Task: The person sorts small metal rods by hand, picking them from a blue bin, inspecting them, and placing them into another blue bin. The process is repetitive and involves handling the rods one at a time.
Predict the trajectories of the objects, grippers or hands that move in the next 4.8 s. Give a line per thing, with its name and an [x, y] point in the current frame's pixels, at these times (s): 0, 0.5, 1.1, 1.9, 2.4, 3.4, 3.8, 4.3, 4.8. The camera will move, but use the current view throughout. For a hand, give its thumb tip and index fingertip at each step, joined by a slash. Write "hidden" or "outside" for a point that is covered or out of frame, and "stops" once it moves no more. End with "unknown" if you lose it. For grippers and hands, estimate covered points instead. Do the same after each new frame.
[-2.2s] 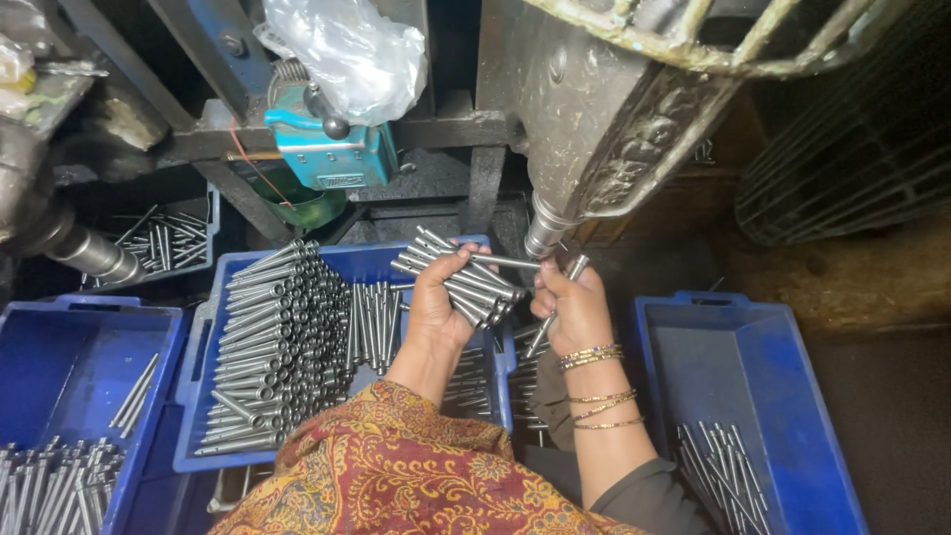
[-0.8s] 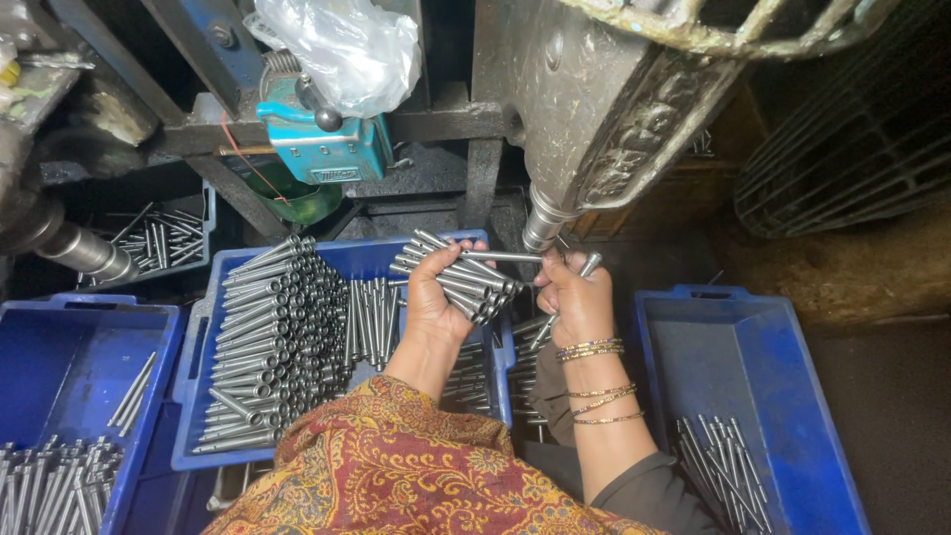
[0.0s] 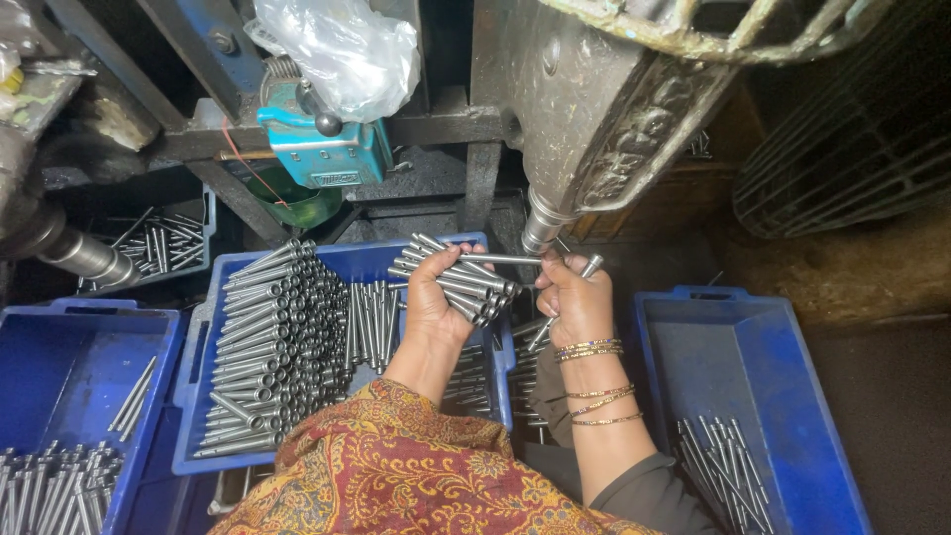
bundle of steel rods: [566, 302] [562, 301] [568, 297] [568, 296] [568, 296] [564, 299] [545, 309] [563, 299] [582, 278]
left hand: [461, 249]/[452, 248] [461, 253]/[452, 245] [463, 251]/[455, 247] [461, 247]/[452, 247] [463, 246]/[453, 247] [466, 250]/[466, 245] [476, 257]/[483, 236] [458, 241]/[459, 250] [468, 256]/[455, 244]
right hand: [546, 255]/[547, 266] [534, 260]/[541, 252] [545, 254]/[545, 258] [544, 250]/[545, 261] [543, 250]/[547, 263] [555, 259]/[552, 263] [521, 265]/[526, 276] [546, 254]/[552, 264] [602, 251]/[589, 261]

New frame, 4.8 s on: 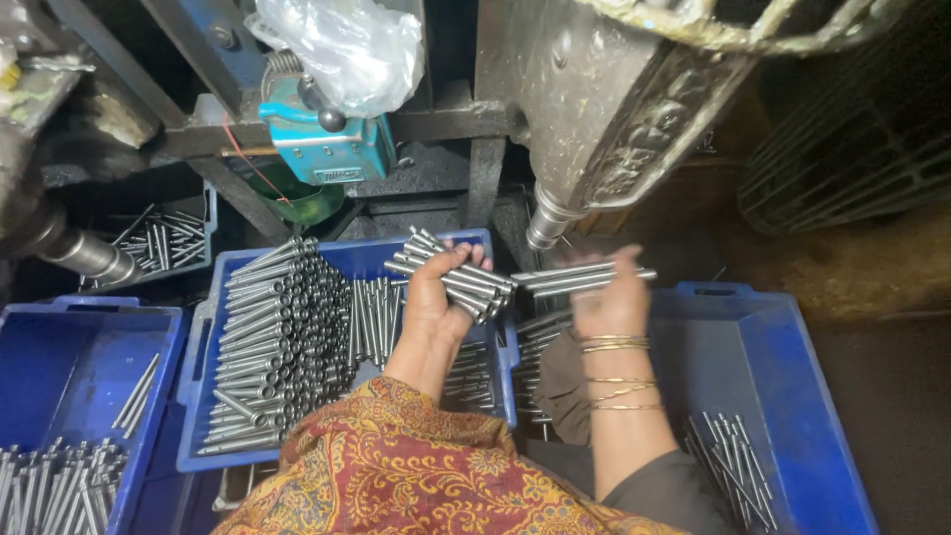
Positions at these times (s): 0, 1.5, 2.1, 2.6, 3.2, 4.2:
bundle of steel rods: [585, 276] [564, 301] [551, 308] [605, 281] [564, 296] [570, 312]
left hand: [470, 253]/[456, 241] [464, 240]/[455, 238] [461, 248]/[443, 233] [460, 250]/[437, 228] [484, 250]/[473, 240] [477, 246]/[472, 232]
right hand: [605, 249]/[592, 259] [550, 252]/[564, 259] [588, 249]/[559, 265] [605, 243]/[606, 259] [546, 255]/[554, 255] [565, 257]/[565, 278]

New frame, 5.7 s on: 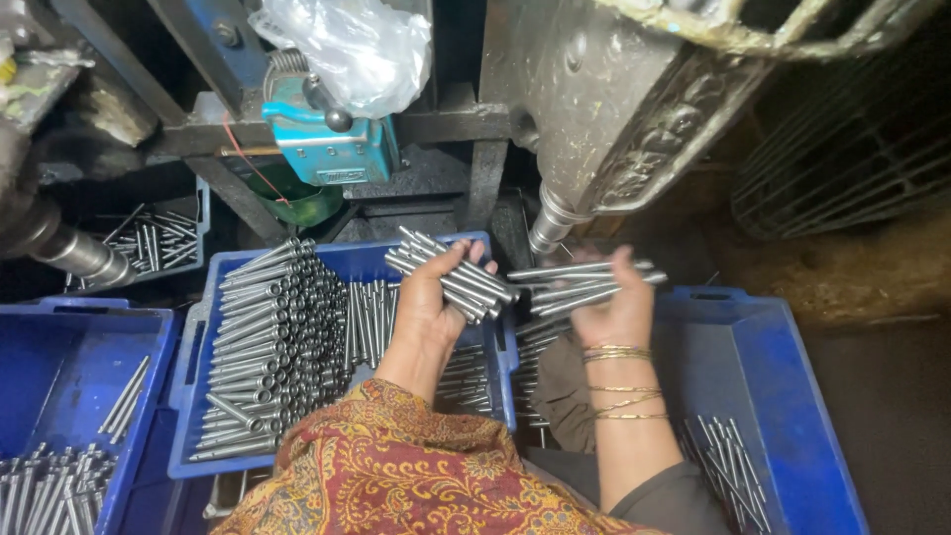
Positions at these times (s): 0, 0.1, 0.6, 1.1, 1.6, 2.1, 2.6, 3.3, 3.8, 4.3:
bundle of steel rods: [585, 284] [585, 305] [553, 302] [552, 298] [554, 294] [547, 303] [548, 313] [559, 295] stops
left hand: [468, 250]/[466, 246] [469, 248]/[461, 239] [470, 251]/[456, 242] [470, 248]/[457, 246] [472, 243]/[461, 242] [487, 266]/[464, 247] [476, 249]/[460, 236] stops
right hand: [601, 244]/[593, 258] [584, 251]/[582, 272] [537, 263]/[544, 269] [538, 262]/[554, 265] [545, 259]/[557, 262] [543, 258]/[545, 256] [521, 281]/[524, 275] [542, 261]/[549, 260] stops

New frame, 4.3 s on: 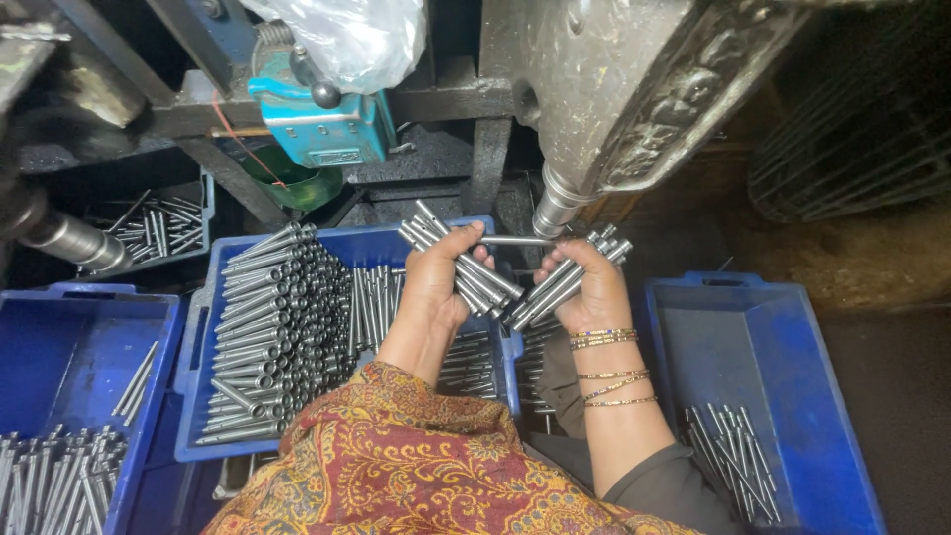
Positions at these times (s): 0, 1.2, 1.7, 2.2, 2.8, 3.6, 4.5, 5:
bundle of steel rods: [458, 262] [444, 264] [440, 271] [461, 263] [445, 267] [458, 285] [469, 264] [440, 263]
bundle of steel rods: [569, 279] [563, 287] [558, 292] [548, 294] [568, 281] [544, 292] [534, 306] [557, 282]
left hand: [481, 232]/[460, 238] [468, 228]/[452, 233] [475, 244]/[464, 243] [481, 245]/[473, 211] [473, 240]/[461, 230] [503, 282]/[496, 272] [485, 259]/[476, 211] [465, 238]/[459, 227]
right hand: [551, 247]/[560, 247] [553, 251]/[561, 253] [556, 250]/[559, 251] [528, 263]/[542, 255] [554, 253]/[572, 250] [546, 253]/[551, 252] [519, 273]/[523, 264] [541, 256]/[554, 251]

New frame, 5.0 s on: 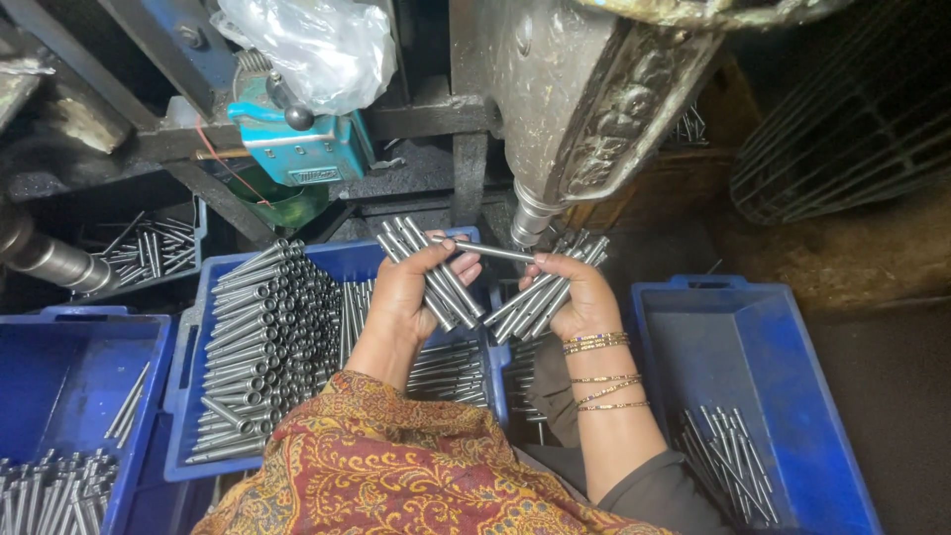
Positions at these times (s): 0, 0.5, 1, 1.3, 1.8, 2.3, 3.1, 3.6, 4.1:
bundle of steel rods: [429, 272] [437, 275] [429, 273] [428, 272] [449, 271] [433, 270] stops
bundle of steel rods: [547, 287] [552, 285] [547, 287] [550, 285] [530, 307] [545, 288] [534, 291] [527, 310] [547, 288]
left hand: [453, 246]/[448, 236] [458, 248]/[452, 238] [444, 238]/[443, 234] [443, 238]/[444, 234] [467, 253]/[468, 215] [449, 235]/[444, 232] [471, 254]/[461, 257] [465, 253]/[438, 231] [467, 250]/[449, 226]
right hand: [530, 262]/[542, 257] [530, 263]/[548, 256] [527, 262]/[544, 256] [531, 263]/[549, 254] [520, 270]/[524, 263] [532, 256]/[543, 256] [533, 254]/[541, 255] [507, 288]/[506, 262] [538, 258]/[547, 253]

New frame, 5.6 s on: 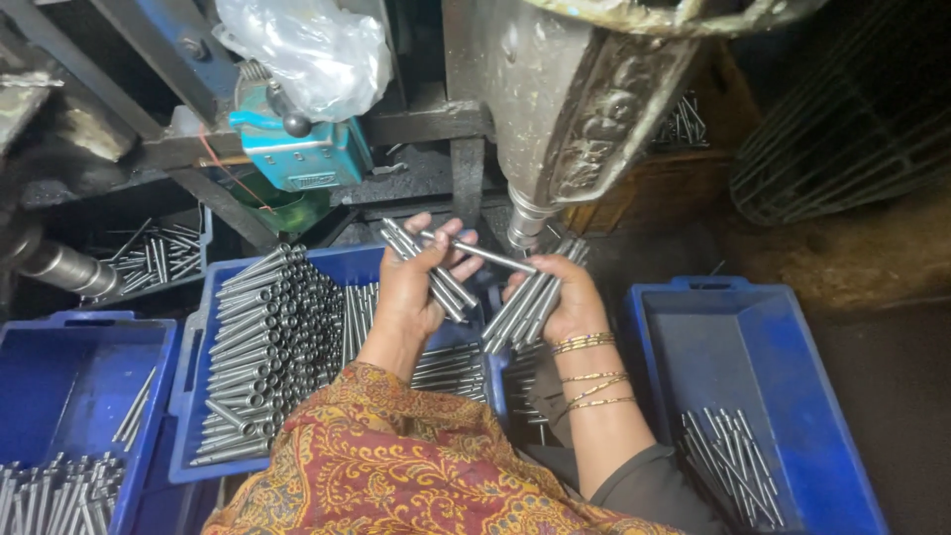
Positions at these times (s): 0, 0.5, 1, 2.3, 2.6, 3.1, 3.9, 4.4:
bundle of steel rods: [428, 269] [424, 267] [424, 269] [430, 271] [427, 269] [445, 270] [441, 279] [444, 282]
left hand: [450, 237]/[432, 224] [450, 236]/[439, 237] [449, 236]/[439, 240] [461, 246]/[444, 236] [459, 246]/[440, 235] [482, 274]/[478, 259] [463, 240]/[460, 231] [467, 248]/[459, 236]
right hand: [526, 262]/[528, 258] [536, 249]/[546, 252] [537, 249]/[549, 252] [535, 262]/[544, 258] [533, 263]/[544, 258] [533, 257]/[540, 260] [540, 258]/[546, 257] [541, 258]/[551, 255]

